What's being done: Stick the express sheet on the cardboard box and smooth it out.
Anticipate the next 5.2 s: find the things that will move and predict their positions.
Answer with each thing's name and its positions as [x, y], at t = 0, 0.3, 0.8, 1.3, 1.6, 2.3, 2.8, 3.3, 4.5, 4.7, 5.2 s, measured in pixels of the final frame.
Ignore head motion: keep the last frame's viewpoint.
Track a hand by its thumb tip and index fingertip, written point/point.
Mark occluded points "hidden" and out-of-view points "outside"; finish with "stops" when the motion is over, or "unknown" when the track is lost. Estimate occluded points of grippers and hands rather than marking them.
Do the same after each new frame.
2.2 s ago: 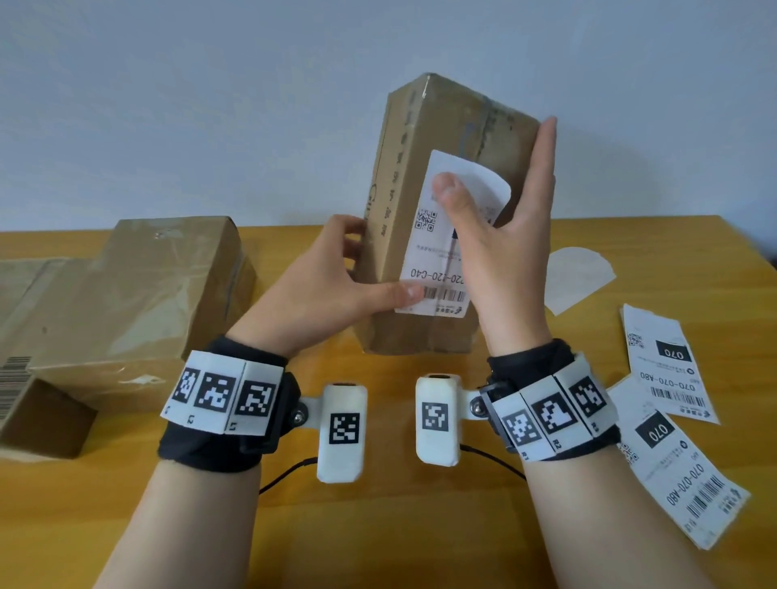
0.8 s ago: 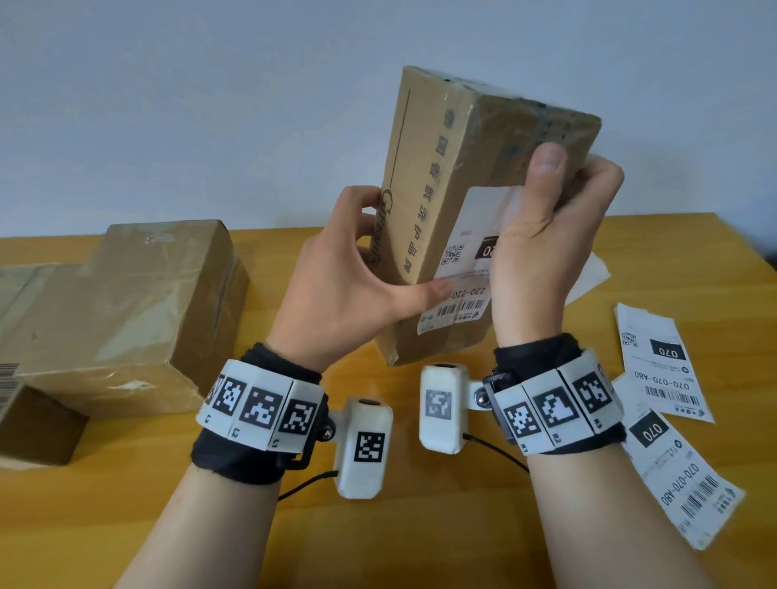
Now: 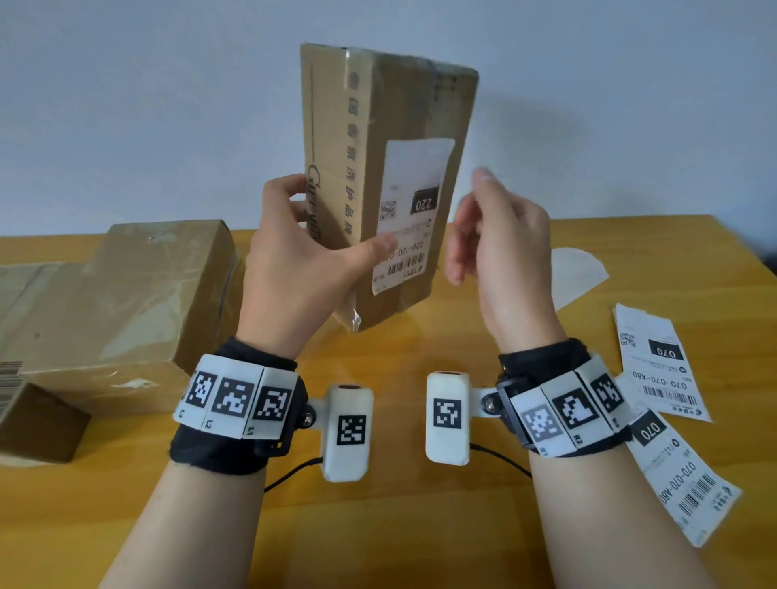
long cardboard box with a white 220 shipping label: [388, 182] [404, 182] [427, 187] [434, 198] [440, 203] [417, 191] [426, 200] [431, 212] [437, 225] [411, 252] [403, 226]
left hand: [390, 236]/[310, 176] [402, 239]/[321, 179] [413, 255]/[371, 190] [418, 265]/[379, 193] [421, 274]/[387, 200] [391, 232]/[375, 191] [403, 262]/[375, 186] [412, 275]/[388, 193] [391, 261]/[386, 205] [373, 264]/[365, 212] [367, 250]/[297, 192]
right hand: [480, 174]/[457, 229] [425, 180]/[406, 261] [482, 158]/[410, 271] [531, 150]/[436, 240] [578, 147]/[469, 226] [420, 227]/[420, 275] [436, 218]/[440, 255] [478, 190]/[474, 226] [439, 222]/[424, 254] [431, 235]/[416, 264] [413, 212]/[403, 241]

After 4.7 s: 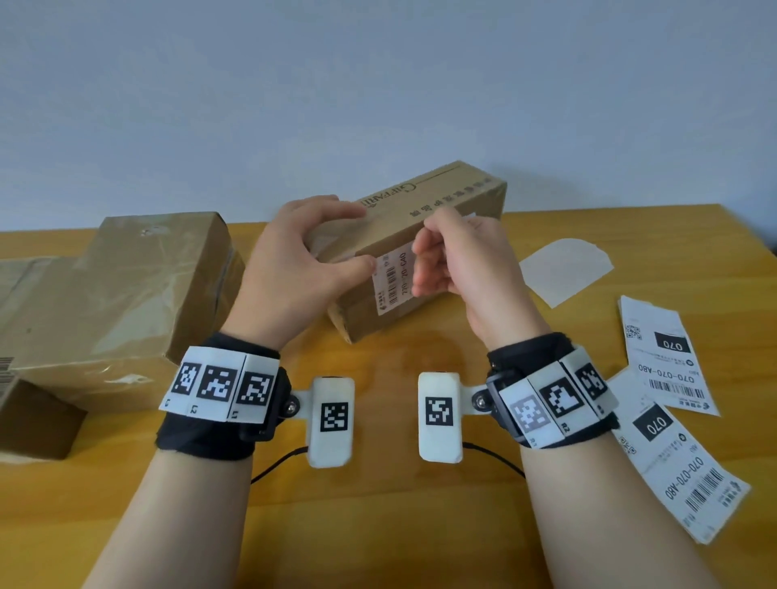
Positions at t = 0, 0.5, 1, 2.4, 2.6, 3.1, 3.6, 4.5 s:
long cardboard box with a white 220 shipping label: [410, 243] [402, 216] [426, 194] [417, 218] [428, 231] [436, 245] [446, 241] [424, 178]
left hand: [371, 256]/[363, 202] [365, 241]/[293, 182] [377, 229]/[306, 166] [382, 222]/[313, 170] [404, 233]/[331, 174] [427, 244]/[354, 175] [447, 264]/[372, 153] [331, 201]/[293, 172]
right hand: [431, 225]/[415, 255] [412, 201]/[401, 231] [444, 201]/[437, 227] [536, 152]/[519, 144] [510, 149]/[521, 141] [544, 160]/[528, 188] [607, 182]/[562, 199] [430, 193]/[454, 187]

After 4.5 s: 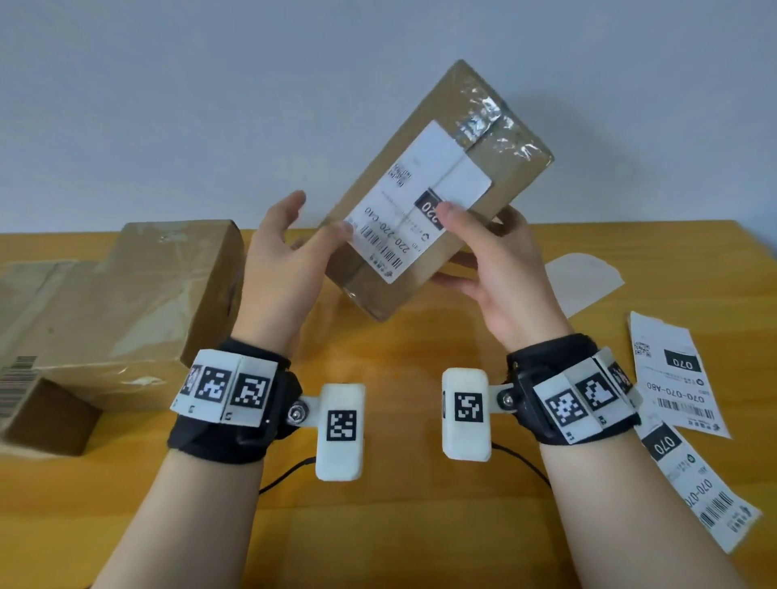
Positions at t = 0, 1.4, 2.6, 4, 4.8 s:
long cardboard box with a white 220 shipping label: [435, 192] [427, 191] [428, 206] [367, 178] [400, 215]
left hand: [343, 214]/[307, 183] [330, 200]/[315, 217] [392, 226]/[360, 251] [330, 194]/[356, 218] [405, 241]/[348, 219]
right hand: [440, 207]/[464, 200] [439, 187]/[473, 182] [467, 189]/[469, 167] [426, 236]/[437, 168] [463, 170]/[455, 198]

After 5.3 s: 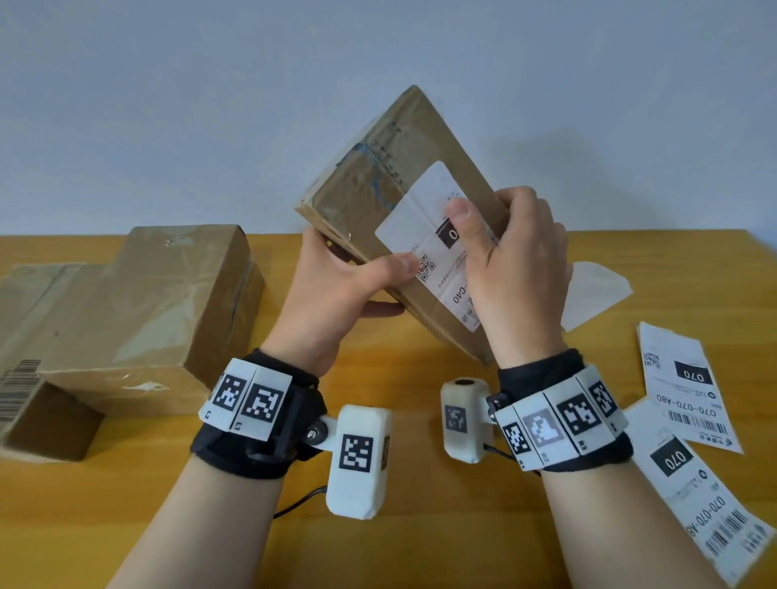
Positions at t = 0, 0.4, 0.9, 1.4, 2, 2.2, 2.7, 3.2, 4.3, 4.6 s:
long cardboard box with a white 220 shipping label: [413, 221] [406, 205] [413, 209] [421, 192] [428, 209] [431, 216] [442, 210] [446, 216] [392, 187] [397, 186]
left hand: [420, 260]/[374, 220] [406, 251]/[371, 212] [424, 266]/[366, 214] [437, 263]/[380, 203] [435, 273]/[387, 215] [437, 278]/[384, 221] [442, 274]/[378, 203] [449, 289]/[385, 198] [401, 257]/[325, 181] [405, 263]/[329, 183]
right hand: [457, 195]/[486, 208] [527, 176]/[506, 226] [506, 173]/[491, 204] [472, 169]/[505, 176] [530, 165]/[532, 213] [569, 153]/[530, 207] [477, 166]/[506, 162] [533, 145]/[535, 198] [456, 204]/[434, 223] [464, 192]/[443, 219]

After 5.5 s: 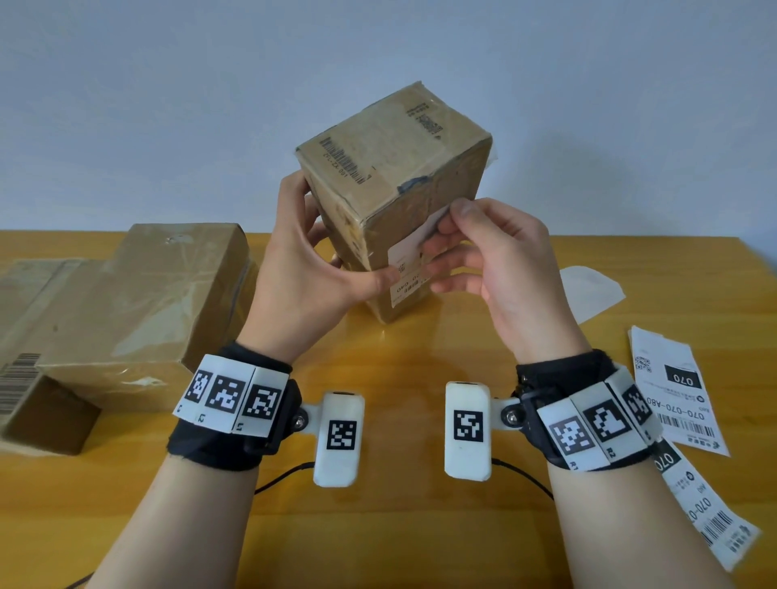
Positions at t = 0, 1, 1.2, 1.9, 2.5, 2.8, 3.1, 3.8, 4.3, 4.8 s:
long cardboard box with a white 220 shipping label: [396, 199] [389, 208] [385, 210] [392, 216] [378, 208] [371, 208] [401, 208] [425, 262] [450, 263] [456, 240]
left hand: [402, 268]/[331, 176] [397, 268]/[331, 181] [394, 266]/[329, 180] [401, 262]/[342, 184] [365, 214]/[323, 195] [349, 219]/[282, 170] [378, 243]/[311, 204] [401, 261]/[357, 242] [431, 272]/[379, 230] [419, 258]/[367, 219]
right hand: [456, 207]/[439, 231] [453, 205]/[437, 232] [441, 220]/[426, 242] [452, 190]/[429, 203] [428, 215]/[413, 235] [431, 218]/[416, 238] [458, 211]/[439, 227] [467, 208]/[448, 220] [535, 181]/[536, 175] [458, 190]/[486, 197]

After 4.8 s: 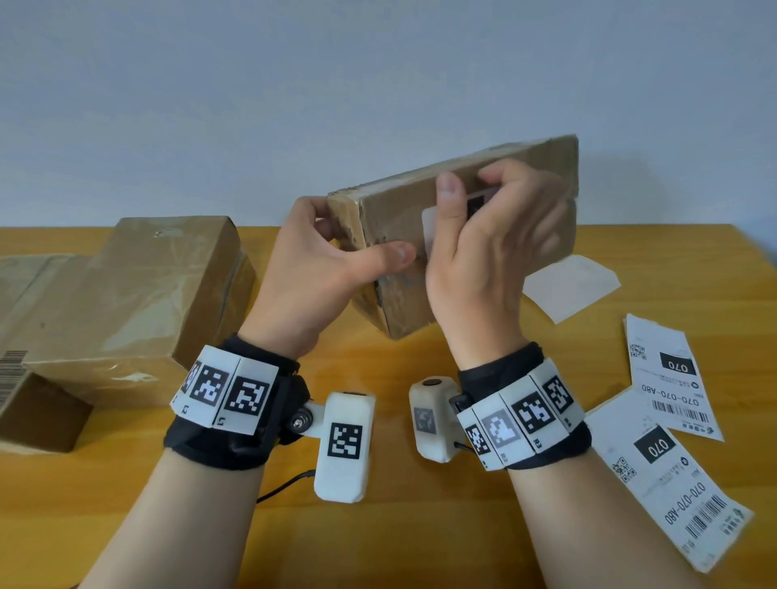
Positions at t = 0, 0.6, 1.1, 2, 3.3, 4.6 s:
long cardboard box with a white 220 shipping label: [449, 228] [432, 148] [392, 140] [416, 171] [406, 170] [464, 228]
left hand: [411, 247]/[358, 209] [380, 219]/[334, 185] [366, 191]/[318, 180] [400, 164]/[321, 191] [372, 160]/[314, 163] [447, 253]/[402, 178]
right hand: [450, 177]/[479, 185] [427, 183]/[470, 177] [388, 203]/[454, 147] [436, 164]/[500, 172] [517, 176]/[514, 176] [517, 168]/[557, 196]

